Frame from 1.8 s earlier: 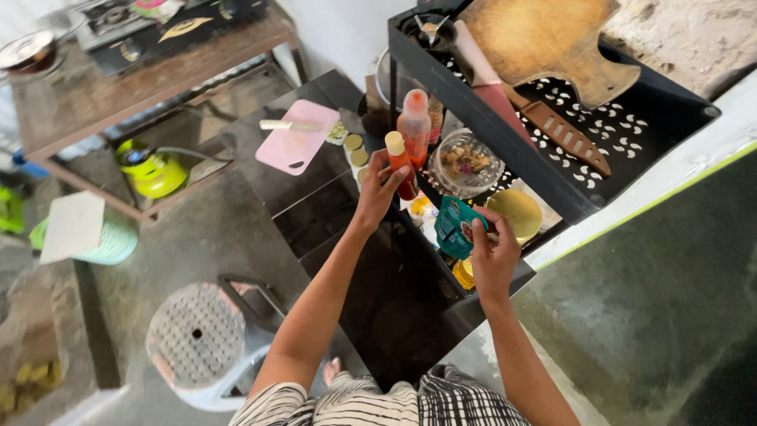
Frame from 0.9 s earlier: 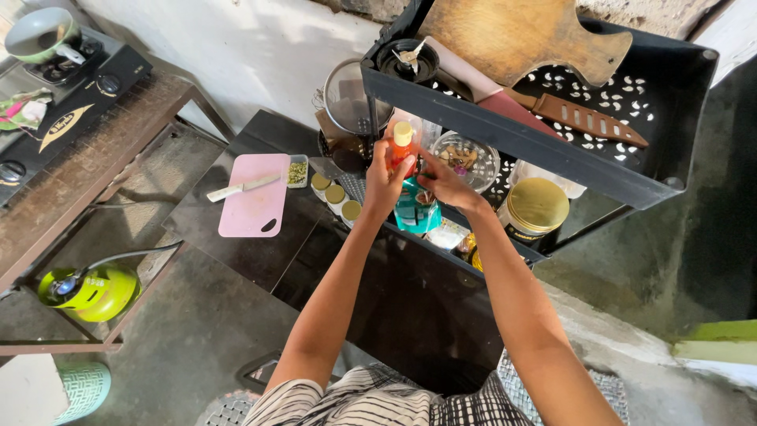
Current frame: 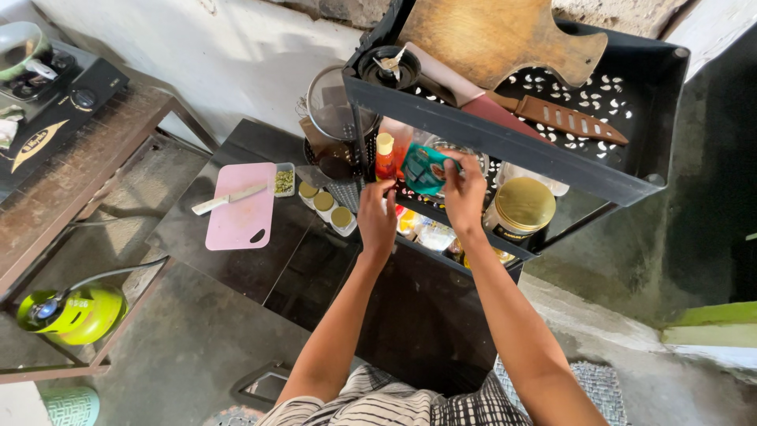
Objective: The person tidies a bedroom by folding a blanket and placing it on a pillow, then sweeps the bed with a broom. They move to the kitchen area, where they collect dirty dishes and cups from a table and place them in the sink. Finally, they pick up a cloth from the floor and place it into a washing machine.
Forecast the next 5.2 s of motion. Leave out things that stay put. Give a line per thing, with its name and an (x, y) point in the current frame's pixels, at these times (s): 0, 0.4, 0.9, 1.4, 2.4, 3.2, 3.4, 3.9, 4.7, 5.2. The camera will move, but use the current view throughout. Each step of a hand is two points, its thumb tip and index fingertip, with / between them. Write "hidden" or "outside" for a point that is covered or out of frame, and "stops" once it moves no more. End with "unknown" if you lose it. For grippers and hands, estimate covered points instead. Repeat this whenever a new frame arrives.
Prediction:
teal pouch: (425, 168) (409, 180) (408, 169) (408, 169) hidden hidden hidden hidden hidden hidden
left hand: (394, 191)/(388, 177) (433, 204)/(388, 168) (423, 193)/(407, 184) (460, 266)/(454, 259) outside outside outside outside outside outside
right hand: (448, 162)/(443, 154) (425, 173)/(425, 170) (429, 211)/(435, 193) (534, 272)/(534, 263) outside outside outside outside outside outside

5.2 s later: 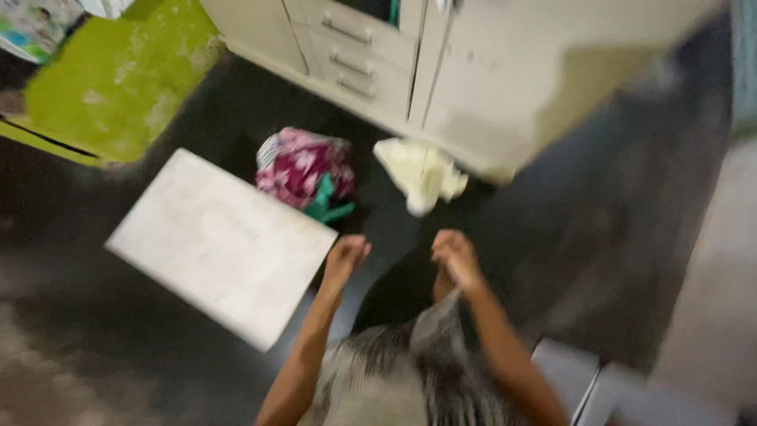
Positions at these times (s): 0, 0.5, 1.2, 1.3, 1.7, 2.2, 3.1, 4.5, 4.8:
pale yellow garment: (420, 170) (420, 170) (420, 154) (424, 140) (395, 111) (386, 194) (379, 208) outside outside
small off-white cloth: hidden hidden hidden (431, 153) (431, 153) (431, 153) (404, 177) hidden outside
left hand: (358, 247)/(362, 244) (389, 210)/(388, 208) (379, 207)/(379, 206) (378, 203)/(378, 202) (398, 165)/(353, 148) (371, 188)/(366, 184) (367, 202)/(365, 197) outside outside
right hand: (438, 247)/(437, 243) (426, 196)/(424, 195) (440, 158)/(436, 152) (446, 137)/(444, 131) (421, 90)/(410, 87) (416, 183)/(414, 180) (414, 187)/(410, 180) outside outside

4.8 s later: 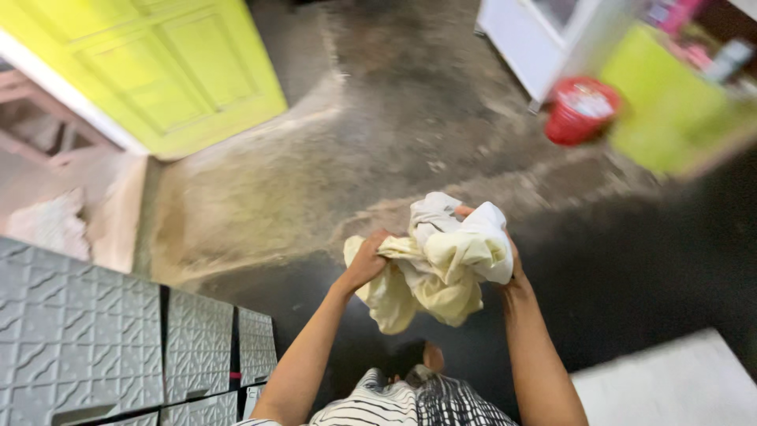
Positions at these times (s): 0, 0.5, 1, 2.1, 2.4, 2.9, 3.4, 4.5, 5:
pale yellow garment: (432, 270) (306, 156) (139, 134) outside outside outside outside outside outside
small off-white cloth: (434, 214) (272, 94) (83, 69) outside outside outside outside outside outside
left hand: (395, 254)/(401, 240) (271, 156)/(269, 142) (121, 144)/(109, 131) outside outside outside outside outside outside
right hand: (463, 247)/(457, 229) (329, 141)/(314, 126) (154, 112)/(120, 83) outside outside outside outside outside outside

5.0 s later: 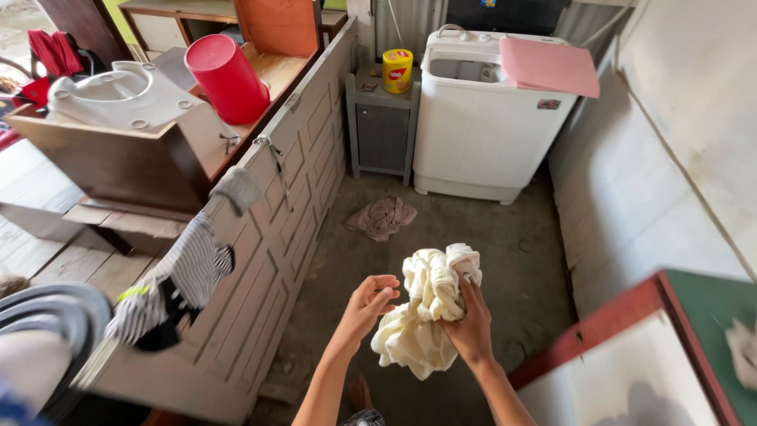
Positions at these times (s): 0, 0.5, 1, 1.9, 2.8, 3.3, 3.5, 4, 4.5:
pale yellow garment: (423, 312) (417, 163) (456, 83) (450, 81) (450, 81) hidden hidden hidden hidden
small off-white cloth: (464, 263) (445, 132) (480, 63) (470, 73) (470, 73) hidden hidden hidden hidden
left hand: (390, 288)/(396, 281) (393, 154)/(398, 155) (421, 99)/(424, 99) (437, 80)/(440, 81) (481, 147)/(485, 152) (479, 284)/(475, 295) (472, 363)/(477, 385) outside unknown
right hand: (431, 315)/(453, 269) (422, 172)/(436, 142) (458, 94)/(479, 74) (453, 100)/(461, 96) (479, 166)/(487, 169) (429, 297)/(440, 317) (440, 388)/outside outside unknown

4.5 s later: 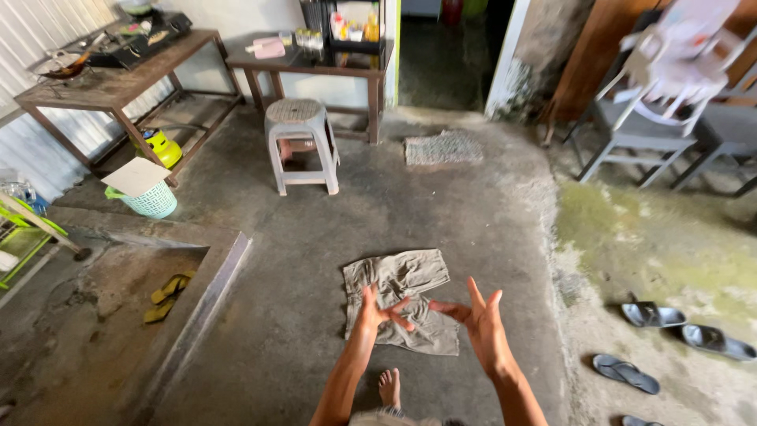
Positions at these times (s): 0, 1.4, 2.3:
left hand: (362, 286)/(377, 279) (412, 24)/(421, 37) outside
right hand: (495, 294)/(473, 282) (467, 21)/(456, 32) outside

